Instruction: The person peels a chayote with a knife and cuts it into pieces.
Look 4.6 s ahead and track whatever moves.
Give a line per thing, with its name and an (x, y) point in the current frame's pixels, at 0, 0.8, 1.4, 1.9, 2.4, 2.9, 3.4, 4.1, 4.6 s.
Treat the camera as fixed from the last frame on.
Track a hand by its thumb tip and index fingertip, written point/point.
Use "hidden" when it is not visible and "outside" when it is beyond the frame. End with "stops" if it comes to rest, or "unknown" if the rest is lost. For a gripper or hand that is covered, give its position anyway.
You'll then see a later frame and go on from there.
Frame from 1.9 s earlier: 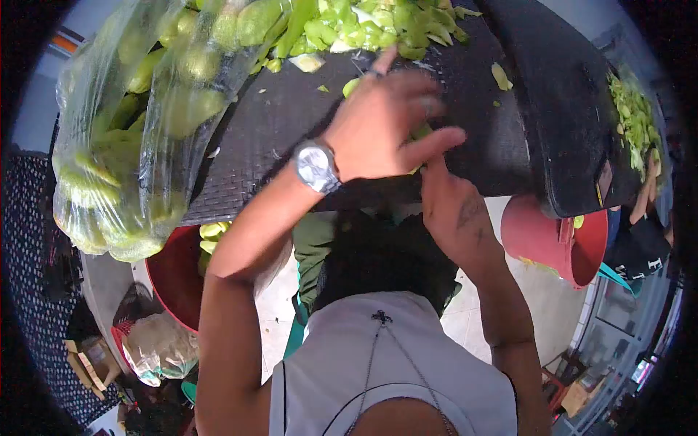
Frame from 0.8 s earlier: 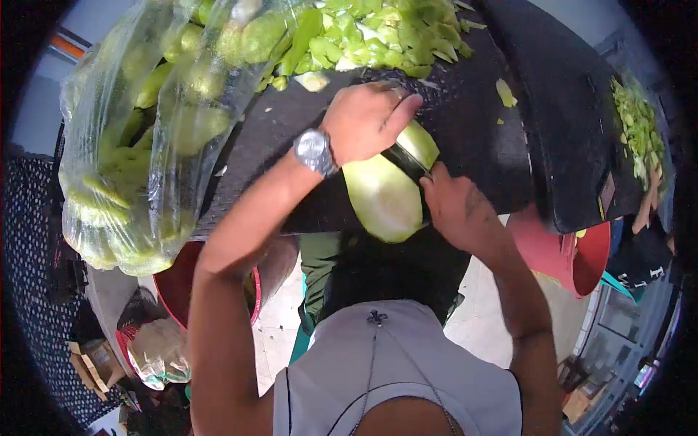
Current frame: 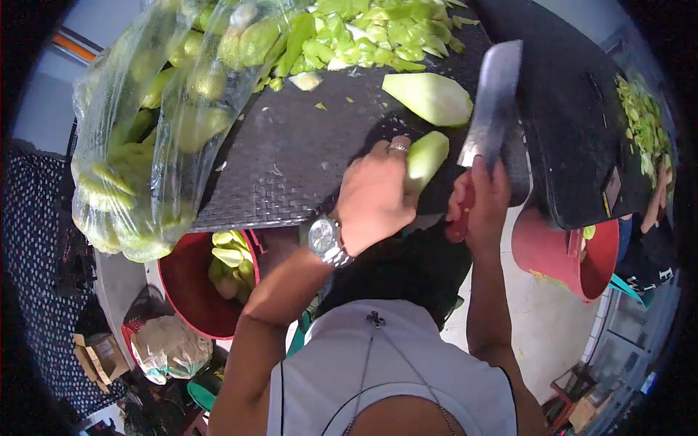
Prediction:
large knife with red handle: (485, 133) (463, 137) (457, 139) (458, 139) (476, 128) (483, 129) (325, 145) (332, 139) (343, 82)
peeled chayote half: (421, 163) (362, 132) (362, 132) (362, 132) (369, 166) (322, 121) (323, 100) (335, 122) (311, 123)
left hand: (408, 192)/(401, 145) outside outside (338, 24)/(318, 14) (385, 171)/(379, 140) (315, 97)/(325, 84) (276, 91)/(300, 59) (278, 104)/(304, 78) (296, 114)/(295, 88)
right hand: (475, 159)/(465, 161) (458, 162)/(451, 169) (454, 165)/(451, 176) (452, 168)/(449, 178) (452, 161)/(465, 151) (448, 157)/(461, 153) (343, 201)/(400, 100) (358, 184)/(395, 115) (350, 121)/(370, 112)

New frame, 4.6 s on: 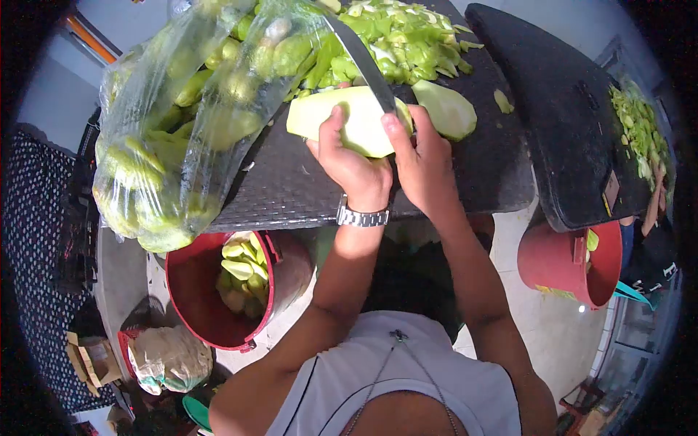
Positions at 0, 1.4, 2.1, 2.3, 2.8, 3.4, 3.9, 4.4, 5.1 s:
large knife with red handle: (377, 87) (418, 174) (420, 171) (414, 185) (416, 189) (428, 163) (388, 180) (391, 166) (419, 124)
peeled chayote half: (349, 120) (363, 125) (390, 141) (383, 132) (381, 150) (365, 133) (370, 125) (379, 140) (353, 128)
left hand: (336, 111)/(333, 91) (335, 103)/(360, 96) (369, 114)/(392, 112) (357, 107)/(391, 104) (352, 111)/(395, 104) (314, 119)/(362, 92) (319, 113)/(371, 92) (339, 132)/(380, 112) (337, 115)/(359, 98)
right hand: (384, 118)/(397, 116) (428, 187)/(419, 182) (423, 181)/(419, 188) (417, 195)/(415, 202) (423, 206)/(418, 215) (419, 189)/(433, 165) (401, 208)/(412, 203) (410, 188)/(416, 191) (417, 143)/(408, 163)

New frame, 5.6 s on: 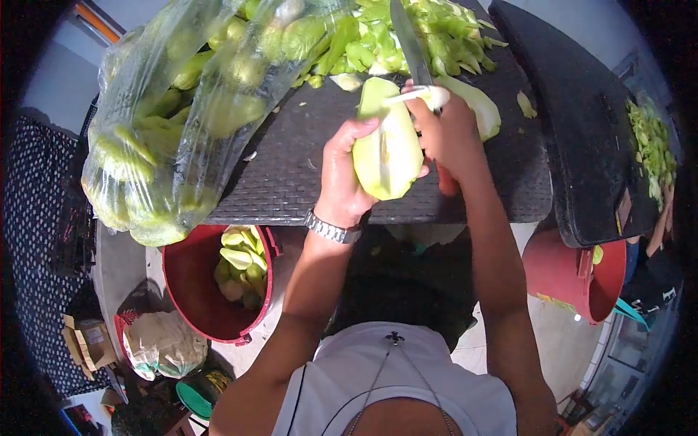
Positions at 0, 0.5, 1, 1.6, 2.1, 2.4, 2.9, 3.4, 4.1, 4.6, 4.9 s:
large knife with red handle: (422, 82) (411, 31) (426, 172) (440, 196) (446, 202) (442, 198) (441, 199) (440, 204) (432, 208) (446, 63) (435, 167)
peeled chayote half: (386, 140) (373, 141) (365, 134) (392, 147) (403, 157) (397, 156) (397, 159) (396, 155) (395, 159) (384, 152) (369, 148)
white chayote core wedge: (425, 97) (380, 52) (372, 67) stops
left hand: (364, 117)/(405, 110) (341, 108)/(387, 105) (337, 106)/(364, 100) (371, 124)/(395, 118) (387, 131)/(411, 127) (381, 134)/(404, 128) (388, 134)/(410, 134) (382, 134)/(400, 127) (370, 120)/(415, 124) (343, 119)/(390, 111) (334, 118)/(370, 111)
right hand: (402, 96)/(412, 95) (369, 37)/(397, 41) (442, 181)/(437, 196) (448, 209)/(439, 219) (451, 213)/(437, 221) (449, 210)/(435, 218) (447, 211)/(441, 221) (445, 215)/(431, 219) (442, 214)/(431, 226) (449, 83)/(461, 81) (447, 176)/(446, 191)

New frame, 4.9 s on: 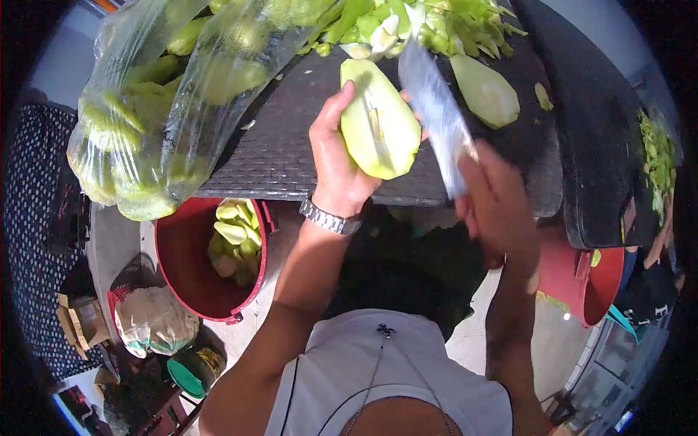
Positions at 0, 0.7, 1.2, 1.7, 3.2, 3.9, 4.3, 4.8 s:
large knife with red handle: (449, 147) (441, 197) (438, 199) (484, 85) (413, 188) (424, 160) (441, 150) (420, 196)
peeled chayote half: (378, 120) (397, 131) (406, 134) (375, 111) (399, 123) (409, 127) (400, 122) (390, 115)
left hand: (343, 85)/(381, 81) (386, 106)/(428, 104) (392, 93)/(436, 104) (332, 74)/(379, 66) (345, 97)/(402, 77) (438, 167)/(418, 91) (391, 113)/(402, 84) (348, 89)/(388, 72)
right hand: (462, 158)/(459, 174) (450, 214)/(437, 223) (452, 206)/(433, 216) (476, 111)/(479, 118) (422, 217)/(429, 214) (443, 185)/(427, 203) (460, 174)/(441, 196) (434, 229)/(435, 232)

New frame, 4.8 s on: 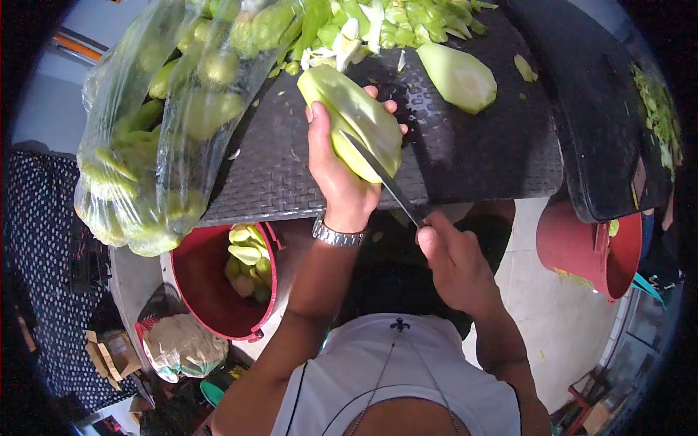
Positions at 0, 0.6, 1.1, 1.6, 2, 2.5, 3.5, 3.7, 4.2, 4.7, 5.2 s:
large knife with red handle: (401, 198) (391, 201) (394, 194) (411, 165) (425, 160) (422, 189) (407, 142) (415, 54) (364, 69) (391, 108) (411, 183)
peeled chayote half: (353, 123) (349, 126) (354, 128) (365, 133) (347, 120) (354, 124) (351, 94) (329, 92) (338, 105) (315, 112) (317, 116)
left hand: (304, 108)/(346, 81) (302, 119)/(340, 84) (307, 125)/(348, 88) (398, 152)/(366, 95) (325, 117)/(347, 88) (336, 118)/(357, 94) (321, 57)/(355, 58) (290, 66)/(341, 56) (309, 79)/(356, 68) (269, 95)/(317, 70) (284, 97)/(325, 72)
right hand: (418, 230)/(424, 232) (415, 233)/(419, 227) (414, 226)/(423, 222) (435, 178)/(418, 215) (433, 172)/(437, 183) (435, 205)/(442, 209) (413, 130)/(405, 161) (411, 35)/(407, 60) (389, 78)/(399, 69) (401, 124)/(408, 129) (418, 206)/(427, 214)

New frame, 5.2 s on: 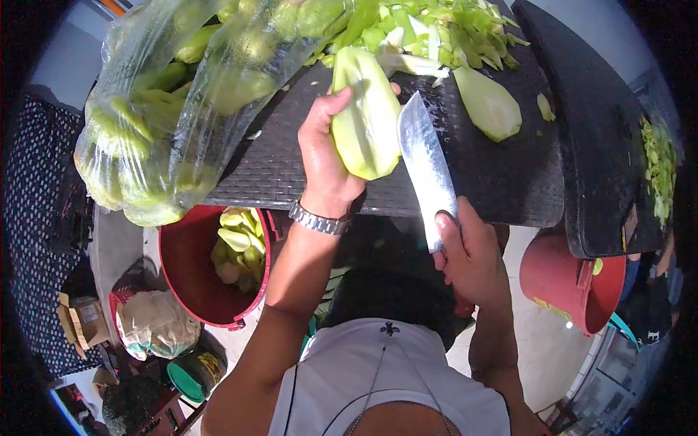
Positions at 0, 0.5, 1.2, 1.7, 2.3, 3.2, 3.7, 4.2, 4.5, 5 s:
large knife with red handle: (436, 196) (435, 194) (490, 95) (542, 81) (533, 102) (501, 105) (438, 101) (481, 61) (499, 90) (490, 145)
peeled chayote half: (365, 114) (394, 136) (374, 137) (207, 263) hidden hidden hidden hidden hidden hidden
peeled chayote half: (489, 104) (489, 104) (489, 104) (489, 104) (497, 118) (463, 136) (420, 126) (371, 74) (393, 104) (400, 125)
left hand: (340, 87)/(380, 74) (375, 108)/(405, 105) (343, 101)/(393, 95) (210, 268)/(190, 234) (478, 140)/(520, 93) (500, 142)/(491, 110) (451, 127)/(434, 98) (269, 74)/(372, 41) (323, 81)/(396, 61) (376, 89)/(417, 85)
right hand: (441, 218)/(446, 227) (434, 208)/(428, 217) (487, 87)/(475, 95) (535, 84)/(542, 87) (518, 113)/(521, 111) (502, 144)/(524, 110) (461, 121)/(475, 77) (495, 83)/(503, 96) (502, 122)/(500, 115) (482, 148)/(469, 146)

